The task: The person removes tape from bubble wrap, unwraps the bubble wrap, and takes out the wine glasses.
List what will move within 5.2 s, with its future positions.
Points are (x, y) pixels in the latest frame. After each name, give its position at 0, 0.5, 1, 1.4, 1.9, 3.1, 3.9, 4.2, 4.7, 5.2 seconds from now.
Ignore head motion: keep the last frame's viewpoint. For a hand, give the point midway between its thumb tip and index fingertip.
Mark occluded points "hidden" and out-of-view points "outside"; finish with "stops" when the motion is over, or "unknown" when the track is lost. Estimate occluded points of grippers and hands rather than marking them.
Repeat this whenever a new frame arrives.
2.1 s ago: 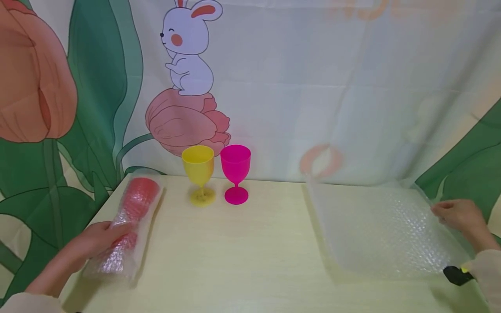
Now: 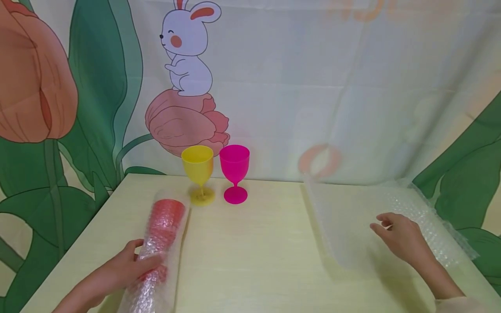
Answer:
red goblet in bubble wrap: (159, 252) (168, 257) (181, 259) (194, 261) (209, 260) (230, 260) (243, 257) (245, 257) (248, 257) (250, 257)
left hand: (160, 239) (169, 243) (181, 246) (193, 249) (205, 249) (222, 248) (233, 241) (236, 241) (242, 245) (244, 247)
right hand: (355, 214) (336, 220) (323, 224) (311, 230) (296, 241) (258, 272) (250, 271) (251, 272) (251, 275) (257, 274)

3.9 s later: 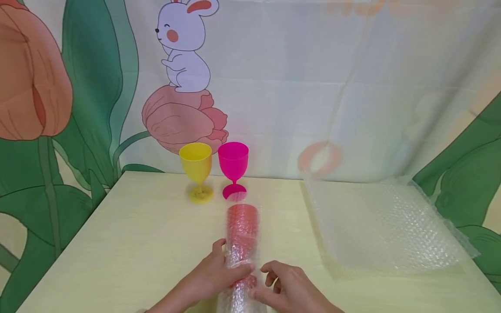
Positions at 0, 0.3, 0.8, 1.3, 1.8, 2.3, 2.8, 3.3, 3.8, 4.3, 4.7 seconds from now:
red goblet in bubble wrap: (242, 256) (244, 256) (247, 256) (249, 256) (251, 254) stops
left hand: (232, 240) (234, 240) (241, 244) (242, 246) (242, 247) (245, 246) stops
right hand: (249, 270) (249, 271) (250, 274) (256, 273) (262, 263) (257, 259) (256, 259) (258, 259) (256, 258) stops

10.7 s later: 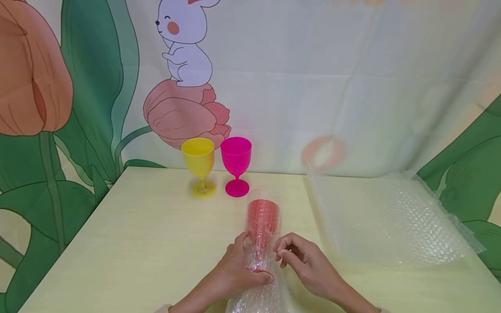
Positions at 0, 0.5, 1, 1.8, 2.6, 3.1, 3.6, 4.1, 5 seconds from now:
left hand: (254, 242) (255, 242) (254, 242) (254, 242) (254, 242) (254, 242) (254, 242) (253, 239) (255, 230)
right hand: (270, 242) (276, 244) (279, 244) (289, 243) (297, 246) (287, 236) (271, 235) (273, 237) (268, 232)

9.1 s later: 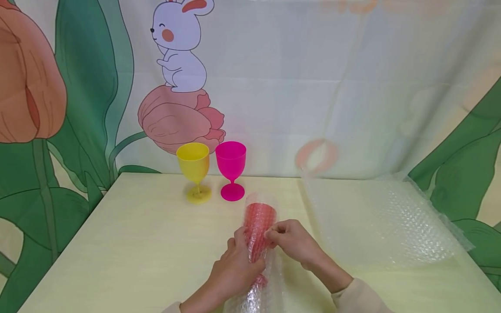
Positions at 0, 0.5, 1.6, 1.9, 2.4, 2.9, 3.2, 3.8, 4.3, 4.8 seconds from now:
left hand: (248, 234) (250, 233) (245, 231) (244, 231) (243, 228) (246, 222) stops
right hand: (259, 228) (259, 228) (258, 228) (260, 228) (261, 227) (262, 227) (263, 227) (270, 225) (279, 226) (284, 229)

